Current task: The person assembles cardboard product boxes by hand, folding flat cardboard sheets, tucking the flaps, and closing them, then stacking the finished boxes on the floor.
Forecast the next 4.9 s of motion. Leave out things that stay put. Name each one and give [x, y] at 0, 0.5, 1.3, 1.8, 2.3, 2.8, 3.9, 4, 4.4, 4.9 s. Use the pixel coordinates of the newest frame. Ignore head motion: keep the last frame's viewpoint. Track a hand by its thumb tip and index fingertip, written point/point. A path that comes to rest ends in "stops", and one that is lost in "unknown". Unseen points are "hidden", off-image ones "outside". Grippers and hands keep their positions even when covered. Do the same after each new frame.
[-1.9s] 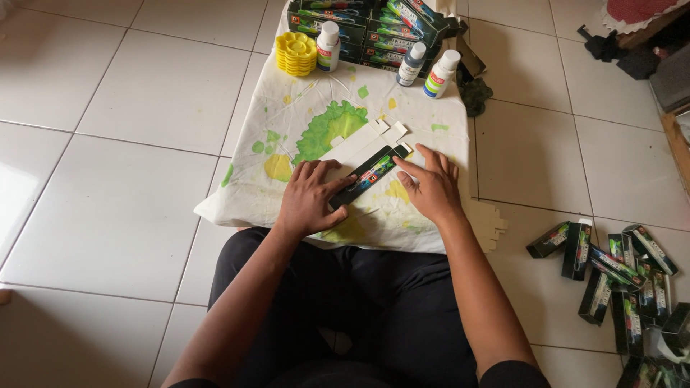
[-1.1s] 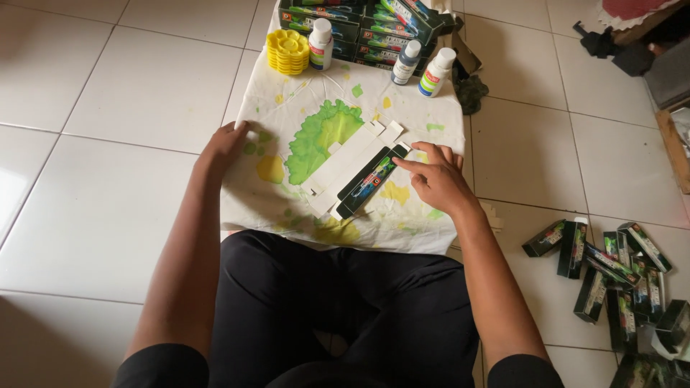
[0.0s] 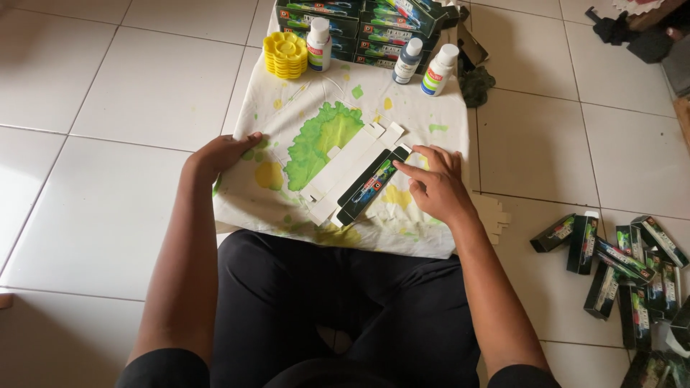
left hand: [256, 135]/[244, 153] [264, 135]/[243, 134] [367, 181]/[347, 143] [345, 209]/[361, 180] stops
right hand: [413, 181]/[395, 165] [411, 182]/[394, 164] [412, 181]/[394, 162] [411, 179]/[400, 156] [364, 217]/[353, 202] [406, 170]/[400, 158] [390, 188]/[381, 178] [401, 178]/[392, 165] [400, 175]/[397, 155] [364, 219]/[355, 210]

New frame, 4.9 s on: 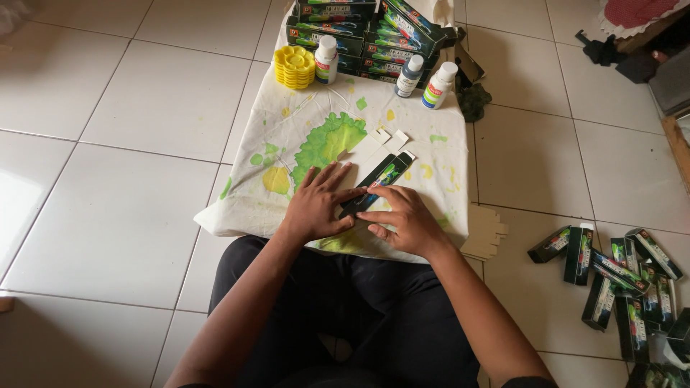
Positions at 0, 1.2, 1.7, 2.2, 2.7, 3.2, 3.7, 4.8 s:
left hand: [350, 220]/[364, 191] [364, 214]/[355, 190] [358, 189]/[354, 172] [343, 185]/[341, 143] [342, 202]/[349, 173] [350, 196]/[352, 169] [347, 193]/[353, 166] [349, 205]/[353, 167]
right hand: [367, 227]/[358, 218] [408, 185]/[411, 155] [406, 185]/[404, 159] [400, 189]/[390, 172] [403, 188]/[399, 165] [363, 217]/[355, 197] [380, 196]/[374, 182] [368, 210]/[361, 192]

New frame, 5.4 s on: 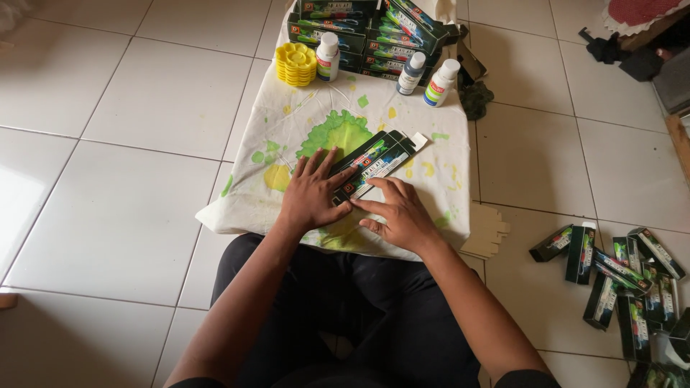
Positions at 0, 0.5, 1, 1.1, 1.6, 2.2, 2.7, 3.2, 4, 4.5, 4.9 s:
flat cardboard box blank, printed dark green with white inside: [365, 168] [364, 168] [365, 168] [365, 168] [365, 168] [364, 166] [365, 168] [365, 168] [367, 169] [370, 159] [395, 156]
left hand: [350, 206]/[355, 167] [348, 207]/[355, 167] [348, 207]/[355, 167] [348, 207]/[356, 167] [349, 207]/[356, 167] [348, 207]/[356, 167] [348, 207]/[357, 168] [351, 208]/[356, 167] [351, 208]/[358, 168] [363, 187]/[352, 161] [375, 171]/[381, 159]
right hand: [359, 223]/[354, 203] [396, 183]/[388, 171] [407, 171]/[405, 157] [402, 177]/[404, 155] [360, 222]/[352, 199] [383, 193]/[374, 182] [411, 168]/[409, 155] [360, 227]/[356, 206] [417, 166]/[411, 157] [417, 165]/[429, 141] [422, 168]/[436, 143]

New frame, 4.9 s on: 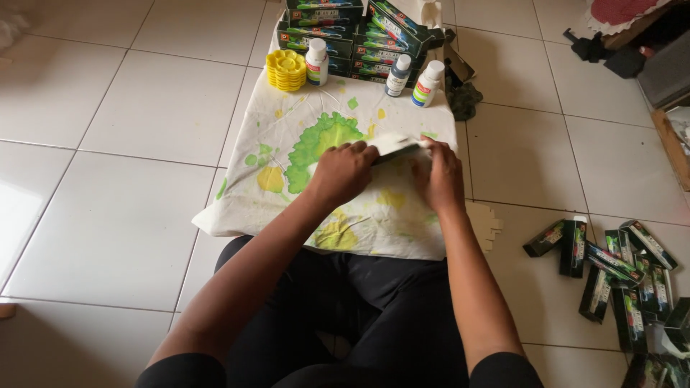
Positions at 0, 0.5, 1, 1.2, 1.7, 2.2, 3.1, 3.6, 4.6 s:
flat cardboard box blank, printed dark green with white inside: [383, 152] [358, 136] [349, 172] [350, 182] [359, 168] [358, 169] [365, 163] stops
left hand: [364, 167]/[369, 156] [367, 151]/[354, 172] [319, 188]/[324, 162] [333, 223]/[337, 180] [343, 199]/[341, 186] [335, 180]/[326, 179] [335, 189]/[343, 181] [341, 204]/[345, 183] [341, 204]/[343, 185]
right hand: [410, 163]/[422, 138] [367, 193]/[374, 159] [372, 211]/[372, 192] [385, 201]/[386, 185] [403, 183]/[404, 149] [378, 194]/[380, 163] [374, 187]/[379, 166] [350, 221]/[343, 196] [376, 200]/[375, 174]

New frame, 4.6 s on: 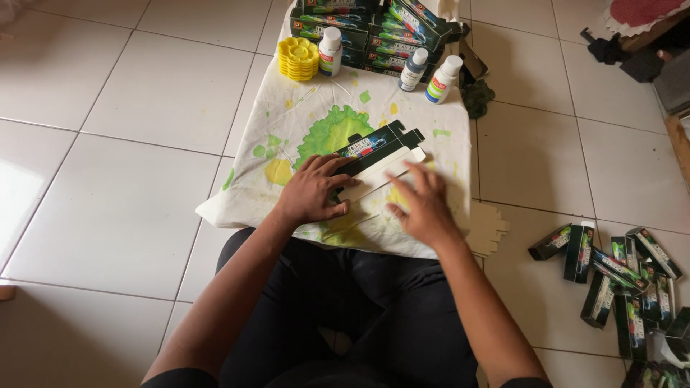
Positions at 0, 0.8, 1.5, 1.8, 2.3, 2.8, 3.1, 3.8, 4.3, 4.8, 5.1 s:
flat cardboard box blank, printed dark green with white inside: [371, 162] [372, 162] [382, 162] [384, 163] [384, 165] [383, 167] [381, 166] [386, 158] [383, 154] [385, 164] [383, 166]
left hand: [349, 207]/[351, 186] [348, 206]/[353, 185] [342, 190]/[356, 176] [340, 186]/[357, 176] [344, 185]/[354, 176] [343, 184]/[349, 176] [352, 190]/[353, 147] [359, 158]/[356, 143] [356, 147]/[354, 128] [346, 175]/[359, 160] [340, 179]/[363, 160]
right hand: [384, 204]/[384, 176] [393, 197]/[391, 177] [400, 205]/[422, 184] [337, 223]/[356, 187] [339, 213]/[359, 190] [406, 214]/[422, 195] [391, 217]/[414, 188] [373, 211]/[389, 174] [365, 198]/[385, 165] [355, 209]/[373, 177] [326, 223]/[347, 192]

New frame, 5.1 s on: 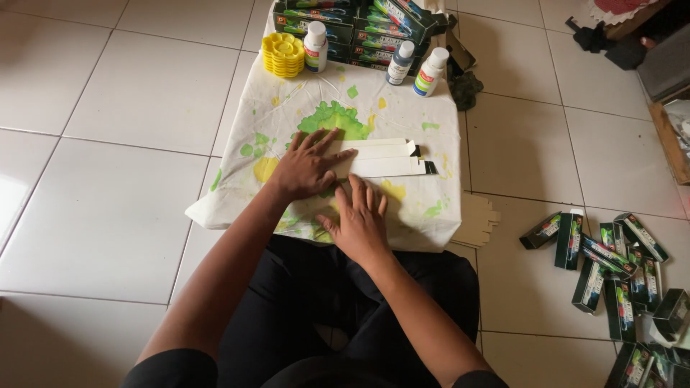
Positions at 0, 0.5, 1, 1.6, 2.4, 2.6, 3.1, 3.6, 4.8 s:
right hand: [318, 215]/[337, 184] [334, 204]/[351, 180] [397, 193]/[414, 176] [321, 206]/[337, 186] [393, 192]/[411, 174] [358, 201]/[376, 169] [331, 203]/[344, 181] [389, 195]/[400, 176] [341, 200]/[354, 175]

